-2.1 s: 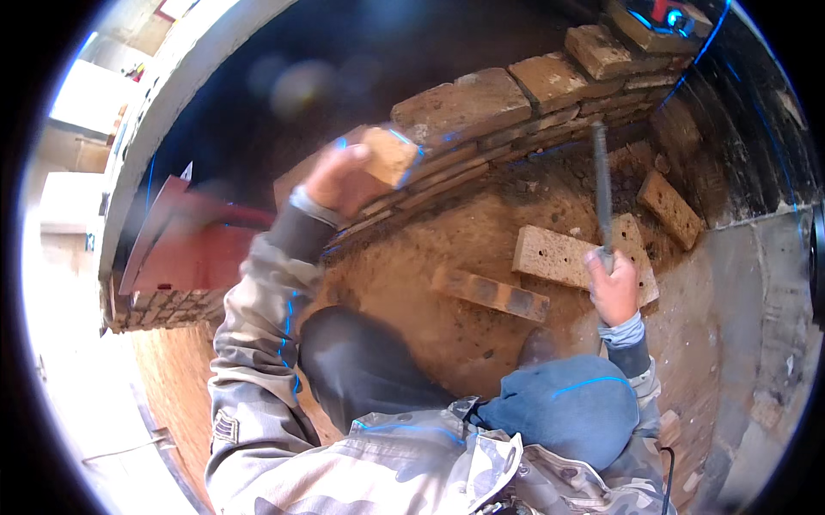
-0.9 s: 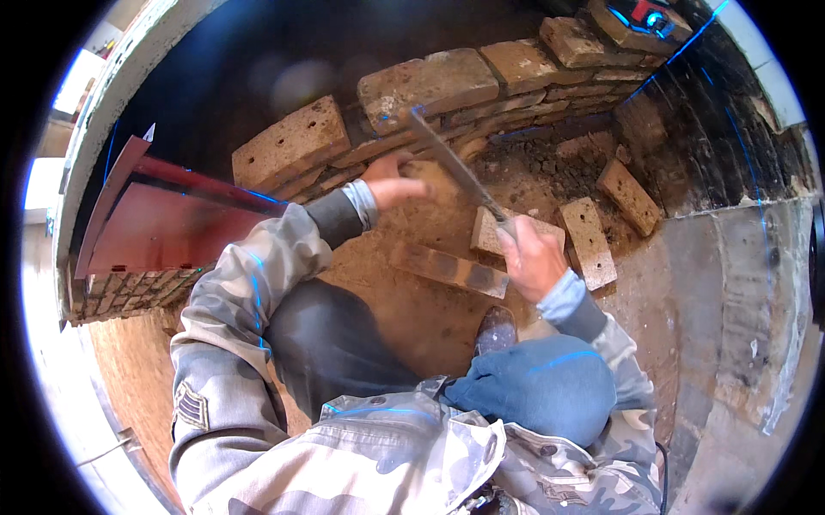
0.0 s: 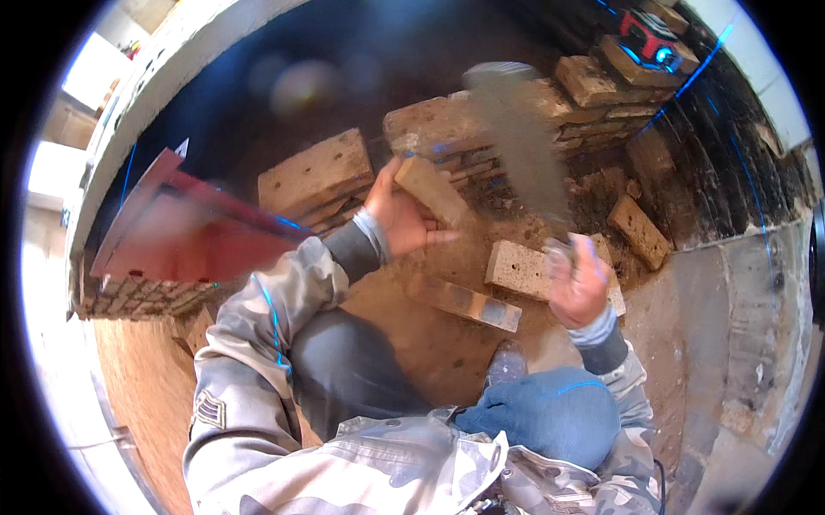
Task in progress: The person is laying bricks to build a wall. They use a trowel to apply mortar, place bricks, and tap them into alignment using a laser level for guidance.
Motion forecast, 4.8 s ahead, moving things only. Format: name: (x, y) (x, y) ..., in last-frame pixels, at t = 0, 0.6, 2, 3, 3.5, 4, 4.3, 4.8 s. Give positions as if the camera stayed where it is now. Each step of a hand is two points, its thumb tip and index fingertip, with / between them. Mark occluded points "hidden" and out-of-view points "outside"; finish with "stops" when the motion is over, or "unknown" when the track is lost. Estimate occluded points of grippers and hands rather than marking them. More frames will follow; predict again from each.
steel brick trowel with wooden handle: (531, 167) (517, 229) (567, 255) (488, 175) (431, 119) (430, 147) (433, 142) (436, 138)
small cut brick piece: (432, 192) (441, 208) (378, 139) stops
left hand: (401, 155)/(455, 173) (416, 172)/(465, 194) (382, 159)/(365, 100) (391, 171)/(379, 112) (394, 172)/(371, 114) (394, 173)/(369, 116) (393, 174)/(371, 119) (395, 171)/(367, 113)
right hand: (559, 255)/(562, 244) (543, 281)/(553, 275) (558, 312)/(553, 317) (518, 229)/(518, 231) (475, 176)/(486, 167) (480, 194)/(483, 180) (485, 198)/(488, 183) (485, 204)/(487, 192)

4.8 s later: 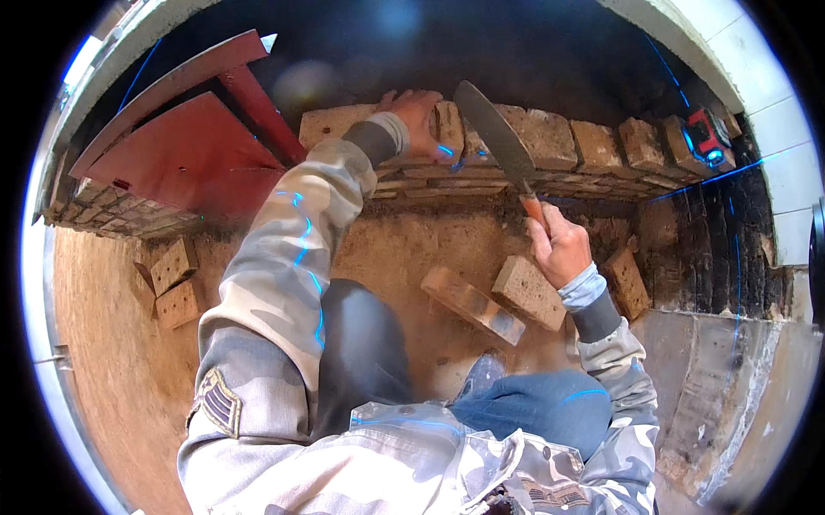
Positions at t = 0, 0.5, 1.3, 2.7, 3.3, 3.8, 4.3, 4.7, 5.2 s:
steel brick trowel with wooden handle: (507, 148) (527, 193) (533, 216) (555, 205) (548, 506) hidden hidden hidden hidden
red metal door with frame: (183, 142) (183, 142) (183, 142) (183, 142) (183, 142) (183, 142) (183, 287) (190, 293) (186, 284)
left hand: (447, 162)/(433, 93) (448, 165)/(441, 97) (444, 151)/(433, 97) (433, 149)/(422, 92) (479, 350)/(513, 311) (407, 310)/(415, 302) (164, 289)/(172, 285) (144, 363)/(141, 365) (157, 346)/(162, 342)
right hand: (532, 226)/(536, 215) (531, 268)/(545, 261) (555, 261)/(561, 259) (570, 235)/(562, 256) (534, 489)/(526, 489) (560, 394)/(553, 396) (545, 336)/(539, 339) (589, 340)/(583, 343) (340, 207)/(309, 159)

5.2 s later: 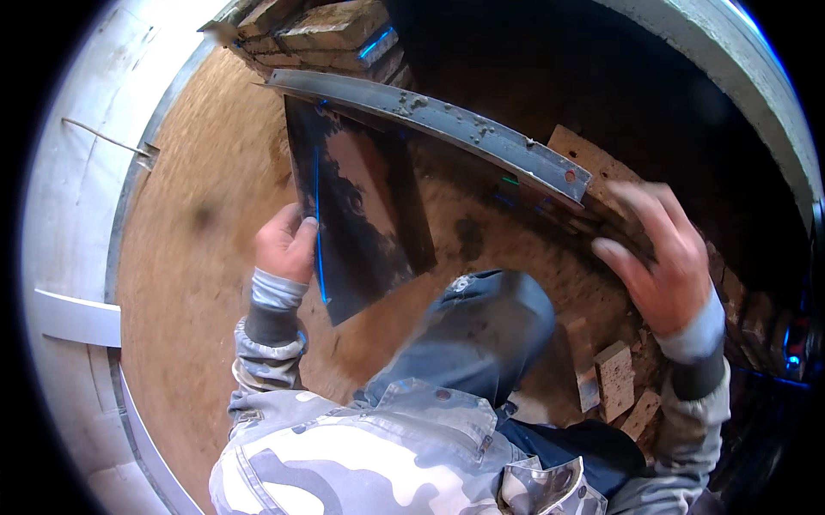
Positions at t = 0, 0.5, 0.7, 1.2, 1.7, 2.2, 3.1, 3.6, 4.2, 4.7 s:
red metal door with frame: (380, 187) (431, 140) (469, 123) (504, 118) (510, 119) (537, 99) (546, 92) (576, 92) stops
left hand: (310, 219)/(316, 218) (374, 125)/(364, 144) (414, 64)/(406, 91) (470, 90)/(452, 50) (471, 166)/(464, 165) (493, 174)/(497, 175) (482, 172)/(485, 166) (522, 196)/(526, 188) (539, 206)/(549, 202) (533, 203)/(541, 198)
right hand: (617, 249)/(626, 202) (586, 132)/(584, 102) (597, 103)/(595, 79) (591, 72)/(595, 57) (594, 62)/(589, 37) (624, 60)/(652, 25) (647, 57)/(645, 34) (654, 51)/(666, 23) (684, 60)/(671, 30) (655, 62)/(666, 22)

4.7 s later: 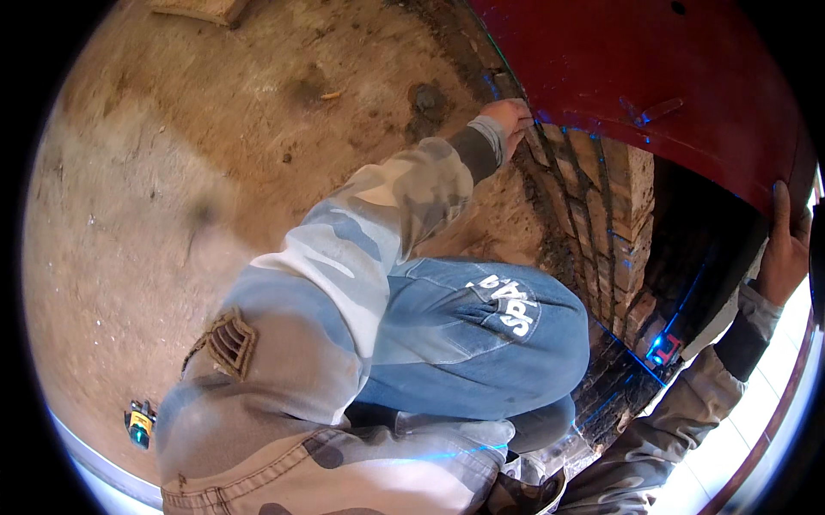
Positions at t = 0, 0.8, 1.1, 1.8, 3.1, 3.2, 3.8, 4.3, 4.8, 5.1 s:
red metal door with frame: (657, 71) (647, 35) (643, 14) (654, 46) outside outside outside outside (720, 297) (720, 297)
brick with dark scorch marks: (492, 286) (492, 286) (492, 286) (492, 286) (524, 173) (513, 164) (501, 131) (504, 128) hidden hidden
left hand: (516, 105)/(524, 103) (505, 79)/(512, 78) (509, 42)/(487, 49) outside/(489, 7) outside (591, 9)/outside outside (534, 19)/outside (602, 317)/(613, 285) (513, 320)/(526, 303)
right hand: (770, 197)/(791, 191) (774, 195)/(793, 198) (776, 201)/(786, 195) (765, 189)/(788, 181) (500, 217)/(521, 179) (497, 191)/(515, 158) (480, 143)/(491, 125) (549, 286)/(554, 282) (479, 393)/(475, 388) (368, 394)/(355, 390)

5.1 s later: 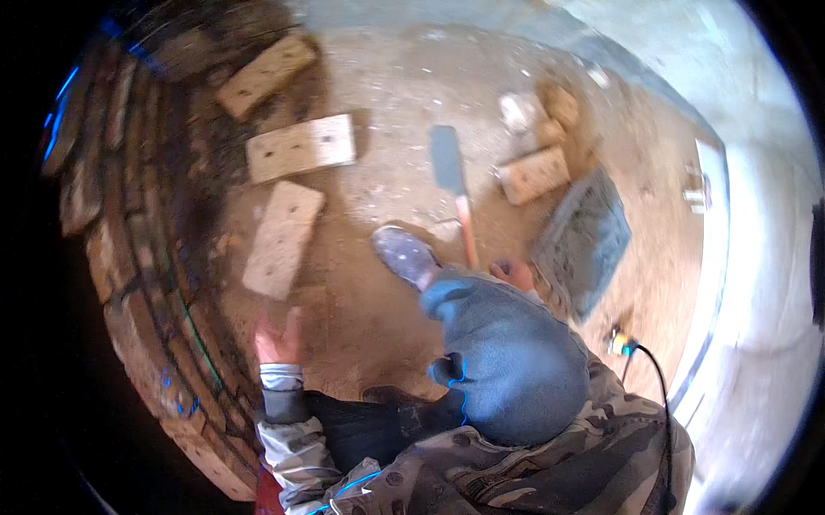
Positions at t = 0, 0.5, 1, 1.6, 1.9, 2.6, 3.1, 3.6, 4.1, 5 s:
steel brick trowel with wooden handle: (452, 178) (442, 185) (621, 286) (597, 283) (596, 286) (589, 308) (582, 271) (573, 269) (573, 267) (579, 226)
left hand: (292, 310)/(265, 296) (280, 278)/(240, 254) (273, 268)/(233, 251) (272, 271)/(230, 256) (264, 257)/(222, 251) (275, 262)/(234, 252) stops
right hand: (492, 264)/(496, 268) (449, 235)/(462, 228) (616, 314)/(613, 329) (599, 304)/(603, 308) (611, 304)/(620, 307) (577, 347)/(583, 358) (577, 295)/(582, 306) (570, 289)/(574, 306) (572, 285)/(569, 305) (566, 245)/(560, 260)

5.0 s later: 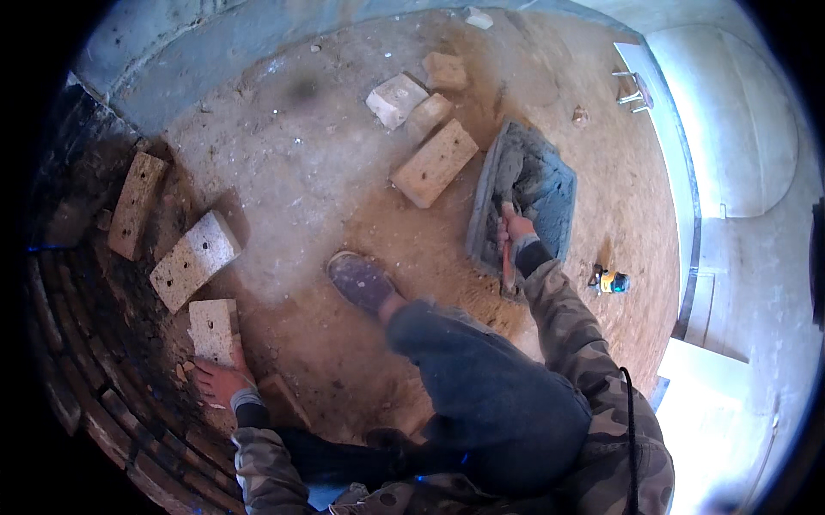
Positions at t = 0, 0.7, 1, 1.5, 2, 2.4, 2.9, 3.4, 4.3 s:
steel brick trowel with wooden handle: (508, 180) (469, 168) (260, 248) (98, 427) hidden (84, 404) (136, 465) hidden (128, 379)
right hand: (504, 204)/(504, 222) (488, 207)/(486, 225) (312, 247)/(328, 252) (73, 397)/(67, 374) unknown

